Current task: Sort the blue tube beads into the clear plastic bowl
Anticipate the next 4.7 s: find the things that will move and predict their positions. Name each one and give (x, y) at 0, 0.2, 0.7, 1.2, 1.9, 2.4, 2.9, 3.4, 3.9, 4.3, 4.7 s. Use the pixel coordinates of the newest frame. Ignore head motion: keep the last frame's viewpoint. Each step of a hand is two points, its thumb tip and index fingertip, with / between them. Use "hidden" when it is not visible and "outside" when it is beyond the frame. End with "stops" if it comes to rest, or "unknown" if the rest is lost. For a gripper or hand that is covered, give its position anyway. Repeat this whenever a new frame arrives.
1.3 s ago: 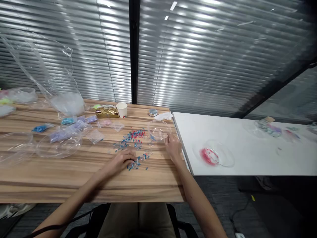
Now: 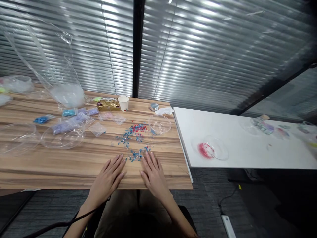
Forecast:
blue tube bead: hidden (126, 167) (126, 167) hidden hidden hidden (132, 171) hidden hidden hidden hidden
left hand: (124, 175)/(127, 160) (124, 175)/(126, 160) (128, 172)/(131, 158) (130, 172)/(133, 157) (130, 174)/(136, 164) (130, 175)/(136, 163) (126, 178)/(132, 171) (127, 183)/(135, 176) (132, 179)/(137, 165) (132, 179)/(136, 163) (132, 178)/(135, 163)
right hand: (143, 170)/(142, 157) (137, 173)/(136, 158) (146, 171)/(147, 156) (133, 171)/(133, 156) (135, 175)/(133, 160) (135, 174)/(134, 161) (135, 176)/(133, 164) (135, 177)/(132, 164) (135, 176)/(134, 159) (135, 176)/(134, 160) (135, 177)/(133, 162)

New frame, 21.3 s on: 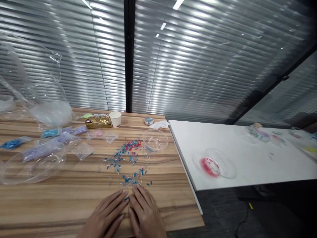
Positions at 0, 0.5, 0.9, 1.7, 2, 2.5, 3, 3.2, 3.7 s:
blue tube bead: (126, 199) (123, 206) (124, 199) (124, 200) hidden hidden hidden hidden (127, 199)
left hand: (122, 218)/(131, 200) (122, 216)/(129, 200) (122, 213)/(128, 199) (124, 211)/(127, 206) (123, 210)/(132, 202) (123, 213)/(134, 197) (126, 213)/(133, 199) (128, 205)/(137, 190) (121, 208)/(125, 204)
right hand: (130, 209)/(127, 196) (130, 209)/(126, 199) (130, 210)/(127, 201) (129, 213)/(125, 201) (127, 211)/(124, 199) (128, 208)/(126, 192) (132, 213)/(125, 195) (136, 204)/(132, 186) (143, 209)/(131, 195)

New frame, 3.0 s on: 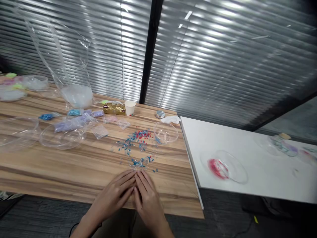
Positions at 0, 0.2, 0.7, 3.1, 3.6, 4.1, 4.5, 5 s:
left hand: (132, 189)/(139, 180) (134, 184)/(143, 173) (129, 184)/(132, 182) unknown
right hand: (137, 190)/(133, 174) (141, 184)/(139, 169) (147, 190)/(139, 175) (150, 199)/(145, 206) (153, 195)/(144, 201) (149, 175)/(143, 172) (145, 174)/(143, 168) (147, 179)/(145, 173)

